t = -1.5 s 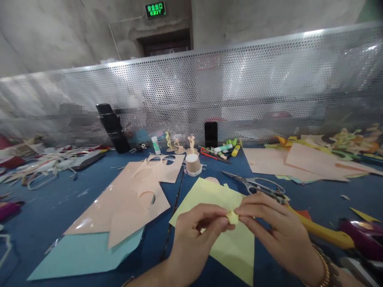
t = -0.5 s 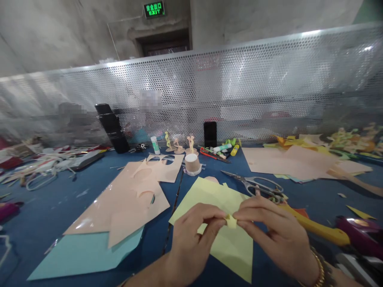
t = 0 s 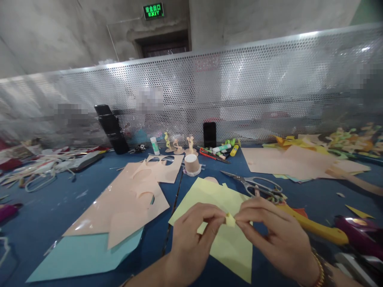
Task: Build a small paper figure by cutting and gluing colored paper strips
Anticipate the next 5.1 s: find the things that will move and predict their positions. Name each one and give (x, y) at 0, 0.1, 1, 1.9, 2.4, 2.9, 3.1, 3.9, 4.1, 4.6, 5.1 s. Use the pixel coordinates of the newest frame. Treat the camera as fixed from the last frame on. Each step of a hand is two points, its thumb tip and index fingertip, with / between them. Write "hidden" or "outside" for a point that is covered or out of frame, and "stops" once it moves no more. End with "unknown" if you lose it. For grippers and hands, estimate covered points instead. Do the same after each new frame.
small yellow paper star: (230, 220) (233, 215) (228, 219) (228, 215) (228, 216) (229, 216) (228, 215) (228, 214) (225, 209) (216, 194) (222, 199)
left hand: (218, 216)/(225, 219) (221, 218)/(224, 213) (218, 217)/(227, 217) (229, 220)/(229, 210) (230, 221)/(233, 211) (231, 222)/(228, 215) (229, 220)/(225, 211) (233, 223)/(226, 202) (226, 214)/(223, 206) (219, 202)/(216, 190) (225, 206)/(222, 193)
right hand: (242, 216)/(238, 223) (245, 214)/(241, 220) (242, 219)/(236, 220) (241, 212)/(235, 215) (239, 218)/(233, 221) (242, 216)/(231, 211) (240, 215)/(232, 215) (236, 211)/(234, 217) (236, 208)/(232, 209) (230, 200)/(224, 193) (227, 202)/(223, 199)

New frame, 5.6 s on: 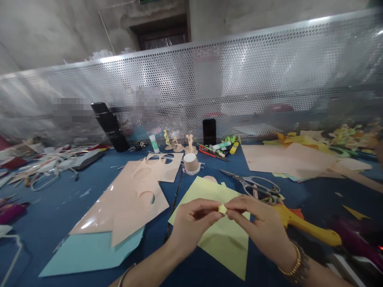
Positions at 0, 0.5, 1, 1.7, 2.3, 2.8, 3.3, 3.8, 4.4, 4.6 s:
left hand: (222, 215)/(220, 208) (223, 217)/(221, 210) (216, 212)/(219, 214) (221, 215)/(216, 212) (225, 215)/(220, 213) (224, 213)/(218, 208) (225, 217)/(221, 214) (221, 210)/(221, 211) (224, 220)/(222, 214) (226, 221)/(222, 218)

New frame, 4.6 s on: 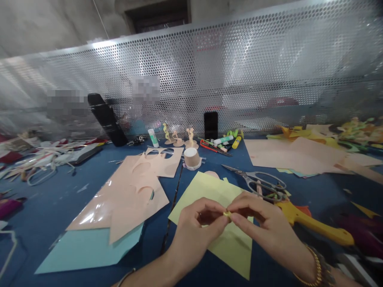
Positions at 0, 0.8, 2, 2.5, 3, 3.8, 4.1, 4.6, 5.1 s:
small yellow paper star: (227, 214) (203, 187) (226, 206) (226, 207) (228, 209) stops
left hand: (230, 219)/(226, 217) (198, 184)/(202, 180) (224, 206)/(221, 204) (225, 207)/(223, 204) (226, 211)/(226, 206) (225, 210)/(225, 205) (227, 211)/(221, 209) (228, 215)/(223, 213) (225, 211)/(222, 212)
right hand: (231, 213)/(227, 215) (239, 197)/(234, 197) (231, 208)/(226, 202) (233, 208)/(230, 211) (234, 210)/(233, 214) (234, 210)/(232, 213) (234, 213)/(234, 215) (233, 211)/(234, 216) (234, 210)/(234, 217)

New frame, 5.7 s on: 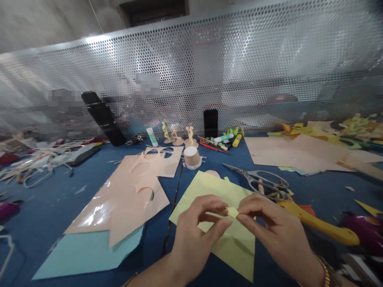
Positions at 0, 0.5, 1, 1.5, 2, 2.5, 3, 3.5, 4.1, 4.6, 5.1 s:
left hand: (226, 218)/(224, 205) (231, 217)/(225, 208) (227, 212)/(224, 209) (228, 213)/(227, 210) (228, 215)/(224, 207) (231, 219)/(226, 205) (231, 220)/(228, 209) (230, 221)/(233, 217) (227, 213)/(225, 212) (230, 214)/(226, 213) (230, 218)/(228, 208)
right hand: (237, 214)/(239, 220) (236, 218)/(237, 217) (233, 217)/(232, 217) (235, 216)/(229, 213) (236, 218)/(234, 214) (239, 216)/(235, 216) (234, 219)/(234, 216) (236, 219)/(234, 217) (235, 215)/(231, 217) (234, 221)/(232, 220) (237, 212)/(233, 212)

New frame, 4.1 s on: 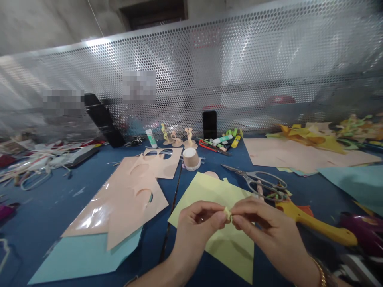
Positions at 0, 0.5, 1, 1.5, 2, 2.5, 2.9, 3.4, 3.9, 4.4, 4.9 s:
small yellow paper star: (228, 215) (229, 217) (230, 212) (229, 214) (230, 218) (228, 211) (226, 208) (237, 181) (232, 179) (231, 181) (237, 182)
large pale yellow paper sheet: (217, 219) (217, 219) (217, 219) (217, 219) (217, 219) (217, 219) (217, 219) (217, 219) (222, 241) (211, 256) (211, 256)
left hand: (225, 214)/(223, 213) (228, 215)/(225, 214) (228, 219)/(227, 209) (227, 214)/(226, 211) (226, 214)/(224, 216) (225, 211)/(225, 206) (227, 212)/(217, 194) (197, 200)/(201, 191) outside/(239, 267) outside/(216, 282) (166, 238)/(170, 217)
right hand: (233, 216)/(230, 218) (233, 222)/(231, 221) (235, 213)/(231, 213) (236, 214)/(231, 217) (236, 215)/(233, 222) (237, 212)/(233, 215) (230, 212)/(223, 206) (236, 180)/(234, 177) (232, 185)/(229, 176) (232, 183)/(230, 179) (264, 237)/(255, 244)

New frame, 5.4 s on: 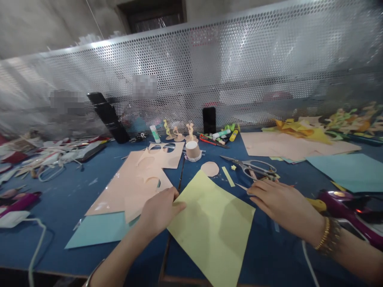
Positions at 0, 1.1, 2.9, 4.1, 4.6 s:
large pale yellow paper sheet: (212, 220) (224, 222) (221, 194) (214, 201) (211, 206)
left hand: (182, 201)/(177, 204) (166, 207)/(169, 201) (159, 240)/(161, 233) (216, 240)/(223, 236) (181, 224)/(182, 228)

